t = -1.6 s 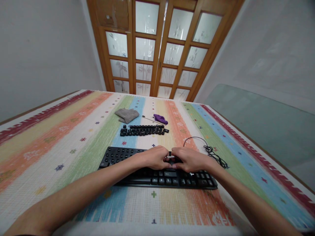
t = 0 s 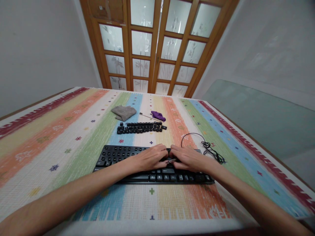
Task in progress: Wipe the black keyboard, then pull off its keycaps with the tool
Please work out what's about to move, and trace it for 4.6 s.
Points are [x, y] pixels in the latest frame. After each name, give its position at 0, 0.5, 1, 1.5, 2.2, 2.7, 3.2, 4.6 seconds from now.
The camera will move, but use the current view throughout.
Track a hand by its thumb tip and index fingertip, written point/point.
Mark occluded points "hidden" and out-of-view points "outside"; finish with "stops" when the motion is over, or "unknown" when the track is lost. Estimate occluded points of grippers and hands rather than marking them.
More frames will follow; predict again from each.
keycap puller tool: [171, 161] [174, 152] [184, 149] [190, 148] [187, 150] [176, 152] [175, 142] [190, 138]
wide black keycap: hidden hidden hidden hidden hidden hidden [167, 151] [167, 134]
left hand: [169, 163]/[166, 162] [168, 163]/[164, 162] [164, 165]/[163, 160] [164, 166]/[170, 160] [164, 166]/[169, 158] [164, 166]/[168, 160] [164, 167]/[168, 158] [167, 137]/[170, 136]
right hand: [173, 163]/[173, 161] [175, 155]/[173, 156] [181, 142]/[183, 147] [181, 149]/[184, 148] [177, 153]/[179, 156] [166, 155]/[168, 159] [166, 141]/[171, 149] [184, 136]/[182, 143]

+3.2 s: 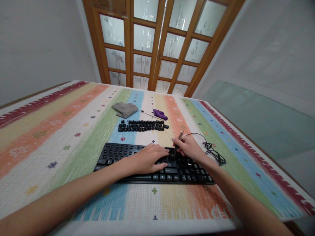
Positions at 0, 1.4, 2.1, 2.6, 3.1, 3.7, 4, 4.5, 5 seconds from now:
keycap puller tool: [178, 142] [194, 139] [195, 140] [195, 142] [178, 145] [122, 150] [114, 149] [116, 144] [105, 158]
wide black keycap: [170, 151] [170, 133] [166, 128] stops
left hand: [167, 167]/[171, 158] [171, 136]/[173, 135] [166, 130]/[168, 129] [159, 128]/[159, 126] [111, 131]/[111, 131] [101, 157]/[98, 159] [98, 164]/[98, 163] [95, 166]/[99, 163] [99, 168]/[98, 163]
right hand: [170, 140]/[174, 148] [188, 136]/[186, 144] [188, 138]/[186, 144] [188, 139]/[186, 147] [171, 145]/[167, 147] [112, 153]/[112, 155] [102, 154]/[106, 161] [105, 145]/[111, 154] [104, 162]/[108, 164]

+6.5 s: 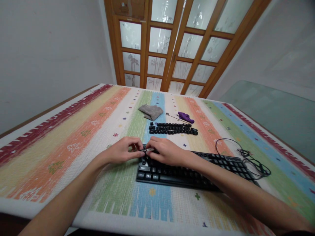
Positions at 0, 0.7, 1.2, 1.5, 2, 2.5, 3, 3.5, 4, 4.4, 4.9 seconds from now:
keycap puller tool: [149, 150] [173, 141] [177, 141] [179, 142] [168, 144] [164, 148] [167, 153] [162, 154] [154, 145] [163, 133] [165, 139]
medium black keycap: [143, 151] [146, 138] [153, 135] stops
small black keycap: hidden [152, 165] [152, 165] [152, 165] [152, 165] [152, 165] [152, 165] [152, 165] [148, 164] [154, 145] [153, 146]
left hand: [144, 154]/[141, 154] [145, 137]/[145, 138] [152, 135]/[150, 133] [150, 133]/[149, 133] [148, 142]/[147, 143] [149, 145]/[145, 149] [150, 153]/[147, 154] [149, 154]/[147, 154] [149, 153]/[147, 154] [149, 153]/[150, 146] [154, 149]/[155, 144]
right hand: [148, 153]/[148, 151] [170, 146]/[176, 149] [176, 148]/[179, 151] [177, 143]/[174, 145] [167, 149]/[164, 161] [159, 155]/[161, 161] [159, 166]/[157, 165] [153, 164]/[153, 166] [148, 147]/[155, 155] [157, 138]/[156, 141] [158, 144]/[155, 143]

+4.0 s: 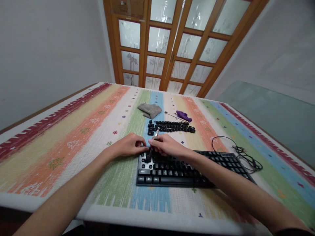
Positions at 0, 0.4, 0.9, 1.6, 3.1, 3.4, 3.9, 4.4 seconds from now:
keycap puller tool: [154, 142] [162, 131] [164, 135] [176, 138] [154, 161] [161, 147] [171, 132] [171, 133]
small black keycap: [148, 160] [153, 142] [152, 143] [157, 133] [154, 132] stops
small black keycap: [156, 166] [156, 166] [156, 166] [156, 166] hidden [157, 164] [161, 136] [161, 135]
left hand: [148, 150]/[146, 151] [148, 150]/[149, 143] [153, 146]/[154, 141] [157, 136]/[160, 132] [155, 135]/[159, 129] [154, 135]/[157, 128] [156, 136]/[161, 129] [161, 138]/[164, 134]
right hand: [148, 143]/[154, 151] [156, 135]/[155, 138] [157, 140]/[154, 140] [169, 142]/[166, 142] [151, 167]/[155, 168] [156, 146]/[162, 154] [165, 134]/[162, 133] [165, 134]/[163, 133]

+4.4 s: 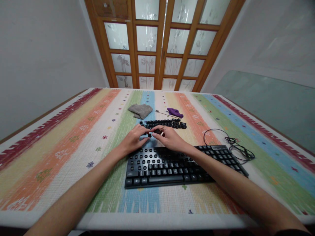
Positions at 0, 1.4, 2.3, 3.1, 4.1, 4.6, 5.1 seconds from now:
keycap puller tool: [158, 132] [145, 164] [168, 136] [161, 156] [172, 139] stops
small black keycap: [150, 167] [147, 166] [146, 156] [151, 137] [152, 132] stops
small black keycap: [156, 167] [156, 167] [156, 167] hidden [162, 155] [163, 148] [163, 148]
left hand: [149, 138]/[152, 133] [147, 135]/[149, 134] [150, 164]/[148, 158] [152, 140]/[151, 139] [153, 134]/[154, 135] stops
right hand: [153, 134]/[150, 133] [144, 171]/[147, 172] [159, 140]/[161, 145] [154, 165]/[155, 168] [163, 146]/[165, 151] [165, 142]/[166, 148] [165, 142]/[166, 146]

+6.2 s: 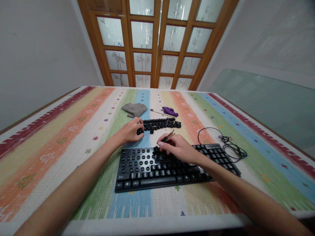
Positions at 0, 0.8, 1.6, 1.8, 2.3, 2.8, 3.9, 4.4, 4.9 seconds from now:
keycap puller tool: [166, 138] [166, 139] [167, 140] [167, 140] [166, 139] [167, 137] [169, 134] stops
small black keycap: [156, 149] [156, 150] [156, 150] [156, 150] [157, 149] [156, 140] [157, 137] [159, 135] [162, 135]
left hand: [143, 133]/[144, 132] [149, 135]/[148, 135] [145, 134]/[148, 134] [144, 133]/[147, 133] [145, 134]/[146, 133] [154, 140]/[161, 131] [158, 143]/[157, 135] [161, 141]/[160, 134] [165, 141]/[163, 135]
right hand: [158, 143]/[158, 147] [158, 144]/[158, 148] [158, 145]/[159, 148] [159, 146]/[158, 149] [158, 145]/[158, 147] [160, 141]/[159, 141] [164, 137]/[160, 136] [167, 135]/[164, 134] [167, 138]/[163, 137]

